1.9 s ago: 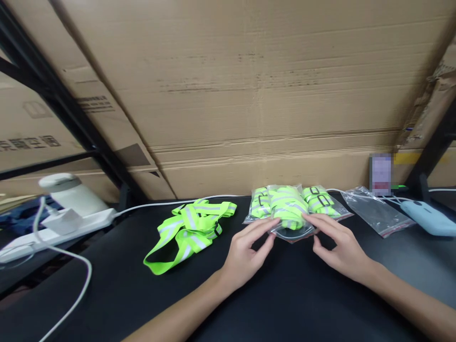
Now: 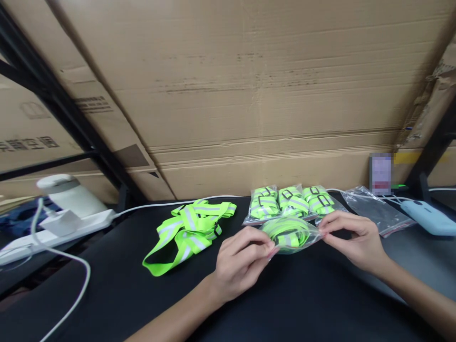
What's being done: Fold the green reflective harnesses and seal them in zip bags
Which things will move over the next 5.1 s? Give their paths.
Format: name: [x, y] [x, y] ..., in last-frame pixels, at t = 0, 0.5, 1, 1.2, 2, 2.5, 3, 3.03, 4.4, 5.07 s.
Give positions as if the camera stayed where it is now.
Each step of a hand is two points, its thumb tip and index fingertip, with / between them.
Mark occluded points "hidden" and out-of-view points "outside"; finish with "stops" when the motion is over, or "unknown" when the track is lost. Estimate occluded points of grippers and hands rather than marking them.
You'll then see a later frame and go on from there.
left hand: [272, 248]/[273, 255] [271, 246]/[270, 254] [274, 252]/[275, 250] [276, 253]/[277, 253] [282, 263]/[285, 262] [280, 263]/[285, 261] [284, 266]/[287, 265] [283, 266]/[287, 265] [275, 254]/[279, 256] [274, 251]/[278, 253]
right hand: [322, 233]/[321, 237] [318, 241]/[313, 236] [322, 234]/[320, 236] [322, 233]/[321, 236] [320, 241]/[318, 243] [320, 242]/[319, 242] [321, 238]/[322, 239] [321, 238]/[322, 239] [322, 248]/[314, 251] [321, 248]/[312, 251]

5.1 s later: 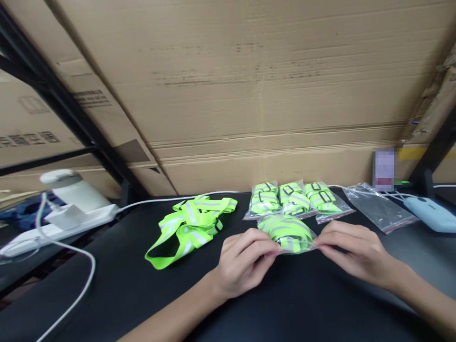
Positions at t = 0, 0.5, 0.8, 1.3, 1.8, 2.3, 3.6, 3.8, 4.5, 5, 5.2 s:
left hand: [274, 247]/[278, 249] [282, 260]/[287, 257] [283, 260]/[288, 257] [286, 263]/[292, 259] [291, 266]/[292, 257] [288, 261]/[295, 259] [293, 265]/[299, 264] [295, 268]/[299, 260] [290, 262]/[286, 254] [275, 248]/[276, 254] [285, 260]/[280, 254]
right hand: [322, 244]/[313, 247] [318, 252]/[312, 253] [318, 249]/[310, 252] [316, 253]/[310, 257] [313, 256]/[306, 261] [311, 259]/[305, 262] [308, 261]/[303, 262] [310, 260]/[303, 261] [312, 251]/[308, 256] stops

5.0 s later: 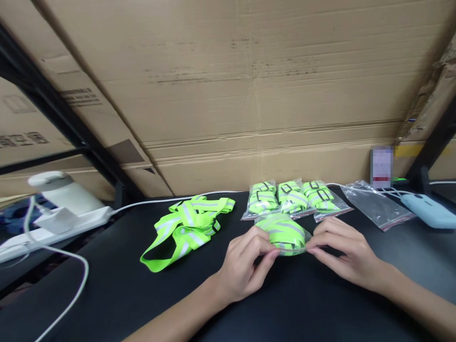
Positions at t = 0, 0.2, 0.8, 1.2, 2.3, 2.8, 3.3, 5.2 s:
zip bag with folded green harness: [284, 233] [284, 235] [282, 239] [284, 242] [303, 237] [293, 245] [294, 243] [317, 184]
left hand: [273, 248]/[274, 254] [284, 260]/[279, 253] [281, 263]/[273, 260] [286, 280]/[274, 237] [285, 251]/[275, 256] [273, 225]/[269, 241] [275, 225]/[272, 239] [210, 204]/[201, 197]
right hand: [313, 246]/[308, 251] [313, 249]/[307, 253] [312, 256]/[304, 253] [316, 248]/[317, 257] [328, 205]/[324, 212] [315, 222]/[317, 239] [312, 241]/[303, 219] unknown

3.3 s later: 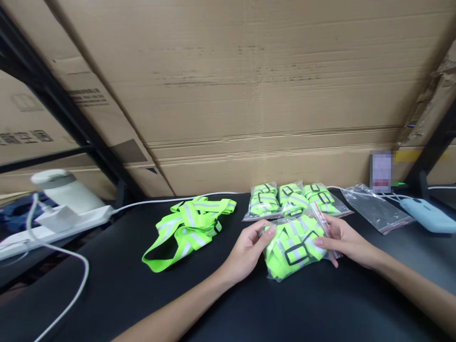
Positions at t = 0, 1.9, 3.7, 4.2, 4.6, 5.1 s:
zip bag with folded green harness: [297, 244] [320, 188] stops
green reflective harness: [189, 228] [196, 229] [295, 233] [298, 233] [295, 236] [295, 242]
left hand: [278, 227]/[274, 241] [212, 205]/[203, 198] [288, 252]/[294, 223] [286, 244]/[283, 216] [295, 260]/[288, 237] [260, 215]/[256, 215]

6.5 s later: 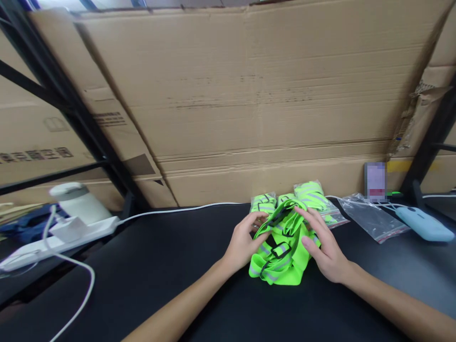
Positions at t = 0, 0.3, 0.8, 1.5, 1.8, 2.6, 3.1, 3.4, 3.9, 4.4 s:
green reflective harness: [282, 244] [283, 238] [283, 254] [273, 245] [272, 240] [271, 231] [263, 213] [273, 180] [277, 206] [277, 212]
left hand: [269, 230]/[269, 218] [258, 220]/[258, 213] [272, 241]/[286, 239] [260, 221]/[256, 200] [256, 221]/[258, 204] [262, 202]/[271, 178] [247, 179]/[250, 161] [255, 182]/[252, 174] [255, 213]/[253, 208] [241, 207]/[233, 209]
right hand: [302, 238]/[296, 211] [302, 234]/[303, 222] [300, 238]/[294, 218] [277, 323]/[268, 267] [284, 271]/[282, 254] [258, 253]/[294, 182] [284, 240]/[277, 229] [301, 163]/[292, 161] [281, 239]/[281, 228] [310, 250]/[300, 246]

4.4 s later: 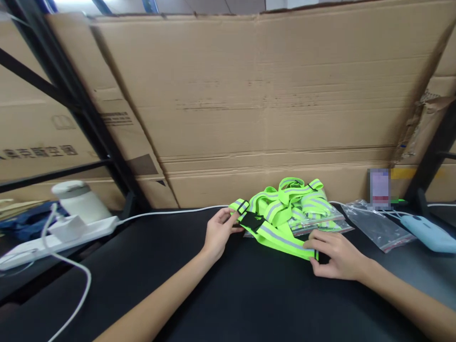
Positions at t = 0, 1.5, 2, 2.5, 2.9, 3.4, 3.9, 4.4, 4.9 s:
green reflective harness: [281, 217] [284, 224] [290, 227] [290, 229] [297, 252] [299, 265] [299, 268] [298, 275] [297, 275]
left hand: [244, 211]/[235, 213] [242, 219]/[241, 227] [258, 244]/[255, 230] [253, 230]/[255, 232] [277, 256]/[281, 258] [283, 255]/[289, 253] [291, 275]/[297, 269] [288, 300]/[282, 308] [288, 278]/[298, 280]
right hand: [314, 258]/[304, 253] [318, 243]/[315, 246] [343, 245]/[333, 229] [340, 242]/[337, 239] [330, 245]/[324, 241] [320, 270]/[316, 262] [315, 259]/[307, 254] [298, 286]/[288, 280] [295, 293]/[290, 284]

